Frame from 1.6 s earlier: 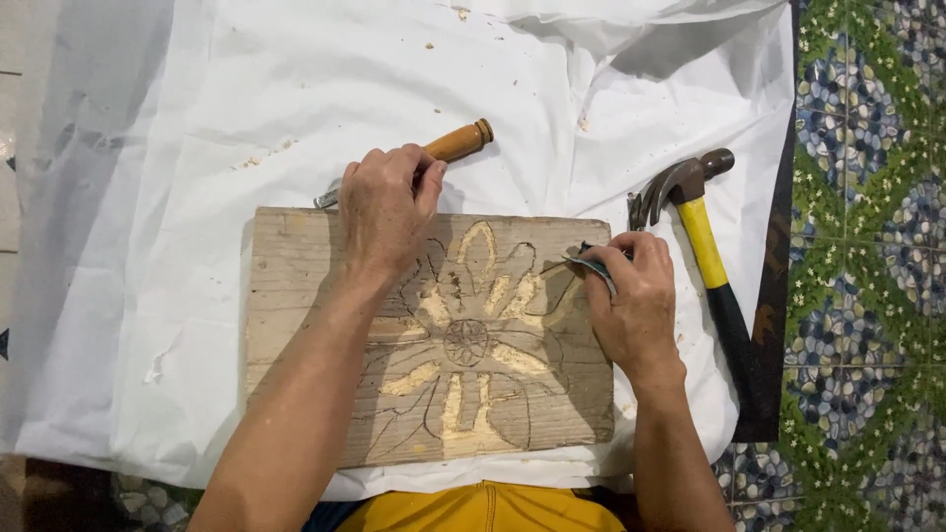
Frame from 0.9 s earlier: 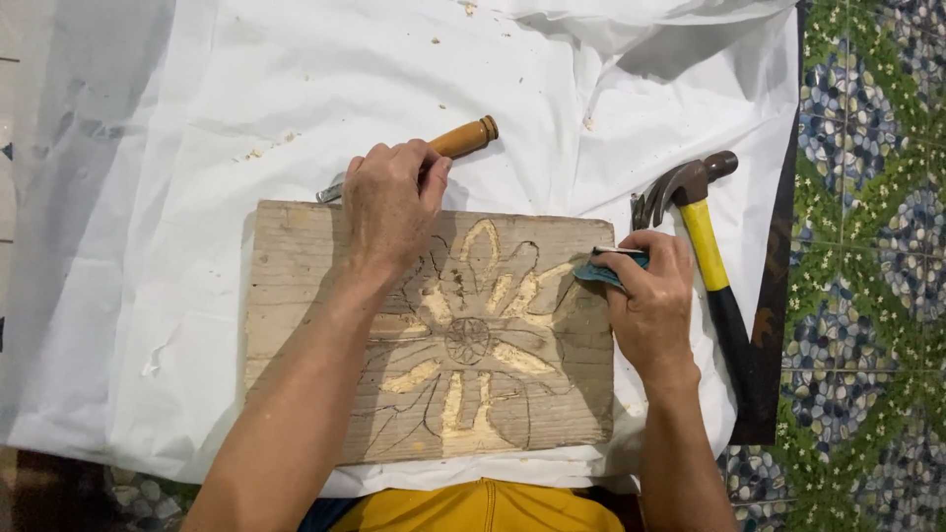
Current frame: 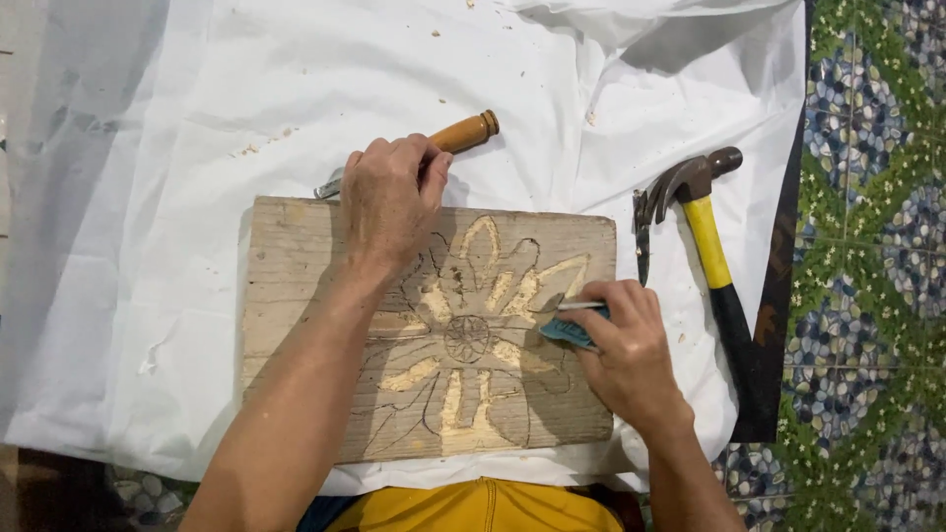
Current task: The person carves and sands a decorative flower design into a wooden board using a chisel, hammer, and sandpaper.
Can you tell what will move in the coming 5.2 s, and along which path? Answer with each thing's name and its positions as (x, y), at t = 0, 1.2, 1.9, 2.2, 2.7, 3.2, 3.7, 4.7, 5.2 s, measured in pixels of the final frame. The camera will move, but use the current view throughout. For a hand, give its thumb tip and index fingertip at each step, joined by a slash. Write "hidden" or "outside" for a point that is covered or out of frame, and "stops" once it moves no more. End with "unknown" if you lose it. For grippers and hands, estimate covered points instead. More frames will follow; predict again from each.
folded blue and gray sandpaper: (572, 327) (583, 266) (604, 262) (594, 269) (603, 268) (609, 284) (579, 316) (577, 311) (616, 274)
right hand: (559, 323)/(562, 320) (585, 266)/(579, 267) (606, 259)/(603, 256) (593, 265)/(584, 263) (600, 262)/(594, 262) (595, 281)/(596, 276) (555, 323)/(568, 312) (563, 309)/(569, 309) (605, 267)/(609, 266)

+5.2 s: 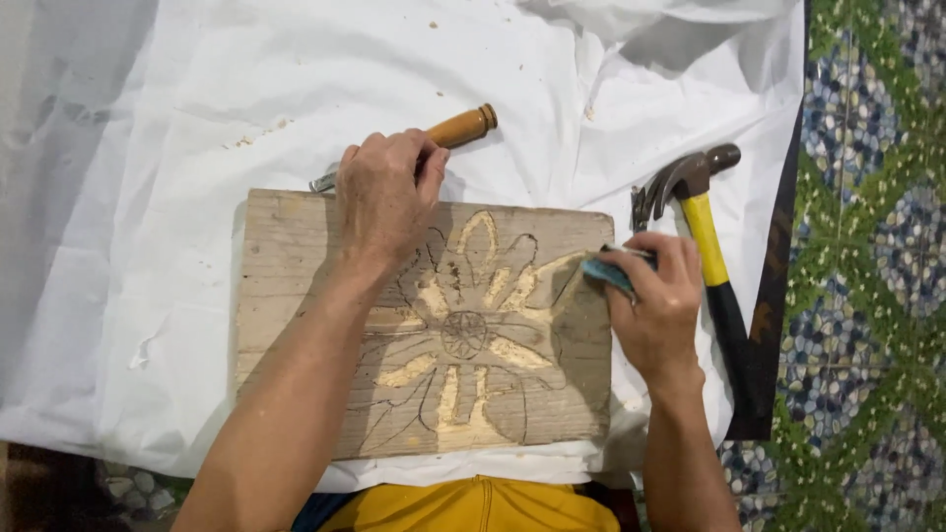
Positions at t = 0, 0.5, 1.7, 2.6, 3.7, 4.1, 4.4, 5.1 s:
folded blue and gray sandpaper: (609, 269) (587, 264) (564, 320) (596, 258) (569, 312) (556, 322) (541, 325) (528, 319)
right hand: (598, 262)/(602, 261) (583, 261)/(581, 260) (549, 313)/(552, 313) (599, 261)/(592, 253) (551, 311)/(563, 304) (545, 316)/(542, 312) (537, 315)/(536, 314) (534, 316)/(526, 313)

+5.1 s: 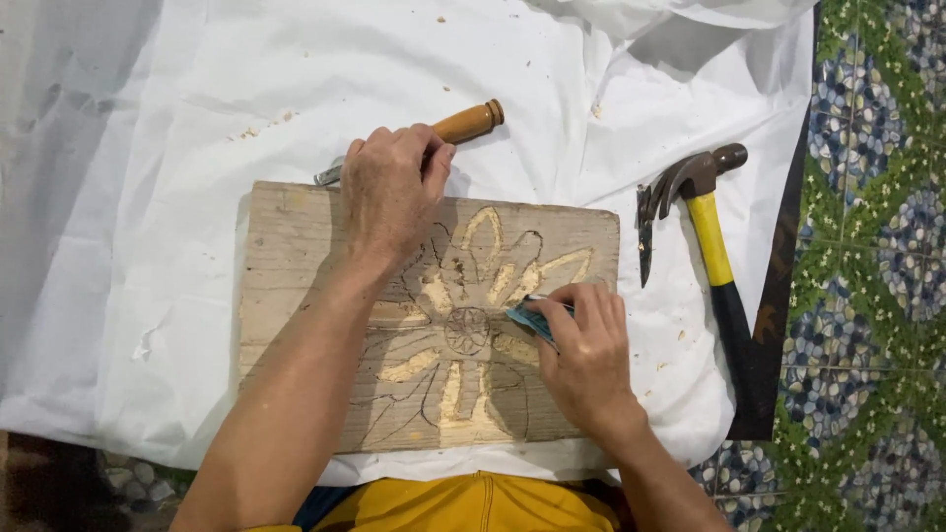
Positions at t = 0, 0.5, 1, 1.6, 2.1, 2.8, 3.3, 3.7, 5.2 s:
folded blue and gray sandpaper: (532, 316) (569, 312) (556, 318) (576, 311) (593, 280) (572, 278) (573, 264) (596, 263) (638, 303)
left hand: (443, 147)/(437, 155) (442, 147)/(436, 154) (443, 147)/(437, 154) (441, 147)/(437, 155) (441, 146)/(437, 154) (442, 148)/(438, 155) (441, 146)/(437, 155) (440, 148)/(436, 155) (554, 242)/(557, 206)
right hand: (538, 313)/(530, 310) (574, 313)/(567, 309) (556, 315)/(544, 315) (564, 307)/(566, 307) (583, 274)/(581, 271) (557, 276)/(560, 272) (578, 263)/(569, 264) (599, 258)/(592, 256) (616, 318)/(606, 296)

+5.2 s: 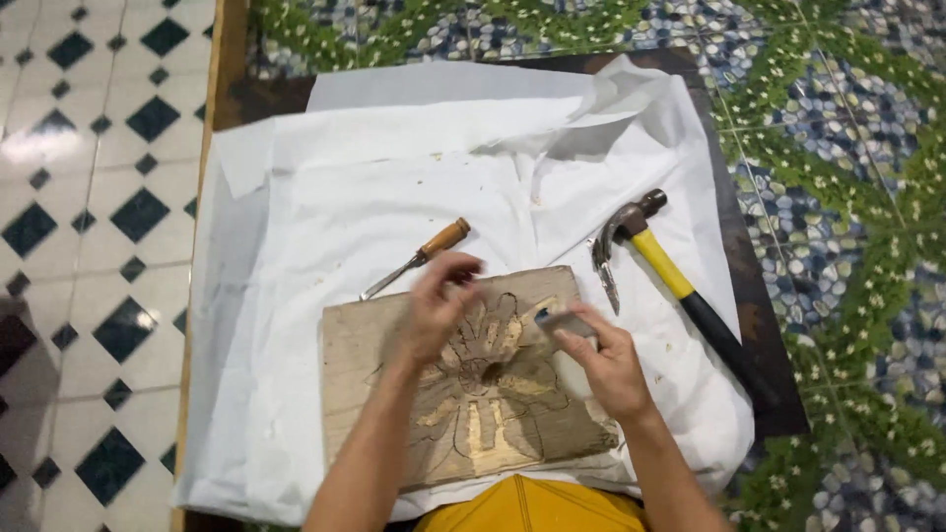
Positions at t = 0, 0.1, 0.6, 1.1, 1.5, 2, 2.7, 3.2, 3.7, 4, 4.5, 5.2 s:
folded blue and gray sandpaper: (560, 322) (558, 357) (570, 377) (555, 378) (536, 355) (504, 336) (531, 345) (514, 366) (566, 323) (542, 334) (516, 372) (525, 323)
left hand: (486, 290)/(484, 266) (524, 339)/(535, 291) (545, 355)/(545, 355) (527, 363)/(528, 353) (506, 360)/(502, 368) (392, 298)/(390, 300) (369, 299)/(371, 295) (365, 300)/(363, 295) (360, 295)/(366, 301) (361, 295)/(367, 301) (362, 294)/(367, 301) (369, 296)/(373, 302)
right hand: (544, 336)/(537, 322) (553, 340)/(542, 334) (562, 376)/(562, 357) (539, 384)/(541, 366) (526, 368)/(514, 360) (503, 334)/(491, 325) (514, 344)/(507, 337) (506, 359)/(495, 349) (570, 320)/(546, 309) (541, 331)/(524, 321) (516, 362)/(502, 360) (532, 315)/(512, 311)

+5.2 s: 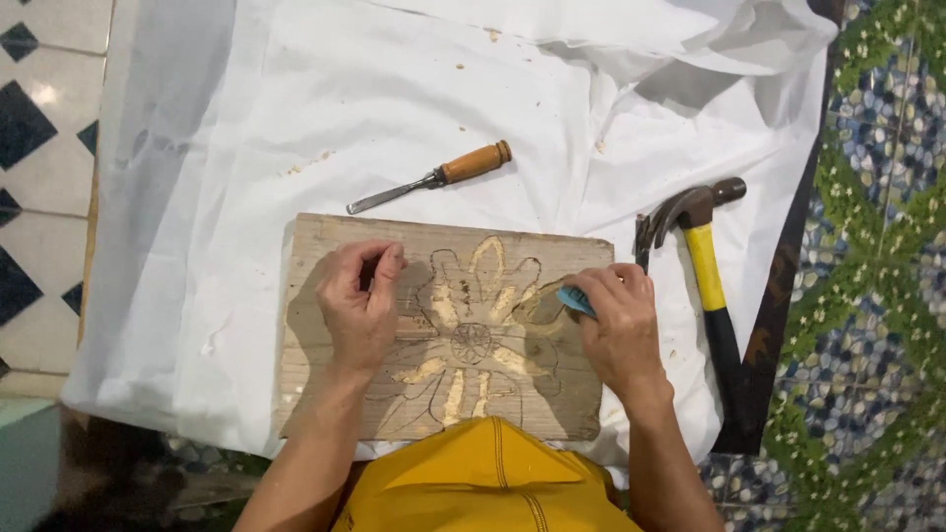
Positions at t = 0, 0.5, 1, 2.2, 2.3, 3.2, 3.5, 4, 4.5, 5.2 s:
folded blue and gray sandpaper: (575, 300) (659, 304) (644, 302) (616, 297) (614, 296) (574, 307) (558, 319) (602, 303) stops
left hand: (395, 244)/(398, 250) (469, 261)/(473, 256) (556, 300)/(563, 267) (478, 220)/(480, 202) (481, 220)/(479, 205) (441, 199)/(447, 196) (440, 200)/(442, 195) (430, 195)/(433, 191) stops
right hand: (585, 291)/(563, 282) (654, 297)/(643, 288) (641, 297)/(633, 285) (616, 297)/(606, 284) (620, 299)/(604, 284) (582, 302)/(568, 292) (574, 320)/(552, 306) (600, 306)/(589, 295) (593, 306)/(585, 296) (601, 302)/(594, 290)

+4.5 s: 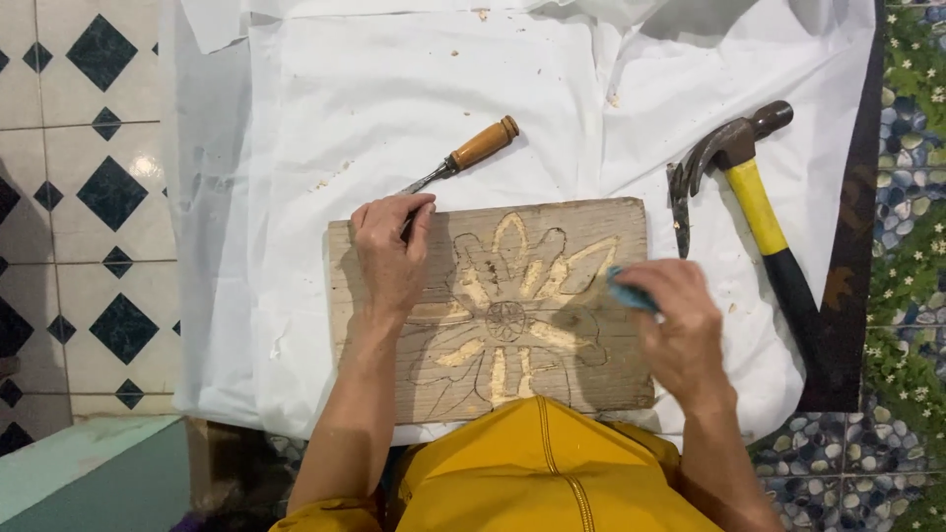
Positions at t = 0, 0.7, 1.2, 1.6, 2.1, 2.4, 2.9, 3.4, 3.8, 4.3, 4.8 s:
folded blue and gray sandpaper: (630, 293) (633, 287) (595, 285) (623, 253) (600, 322) (559, 343) (553, 332) (518, 345) (506, 352) (575, 299) (588, 309)
left hand: (431, 200)/(436, 196) (434, 201)/(438, 197) (436, 202)/(439, 199) (438, 202)/(441, 198) (438, 203)/(440, 200) (441, 202)/(441, 197) (441, 203)/(440, 199) (440, 203)/(441, 198) (442, 201)/(443, 199) (439, 201)/(441, 198) (523, 308)/(512, 301)
right hand: (624, 292)/(612, 283) (630, 287)/(620, 276) (604, 277)/(580, 272) (634, 248)/(616, 240) (609, 316)/(579, 310) (556, 338)/(546, 331) (560, 324)/(542, 315) (542, 337)/(510, 331) (509, 341)/(495, 340) (569, 294)/(555, 279) (585, 306)/(572, 297)

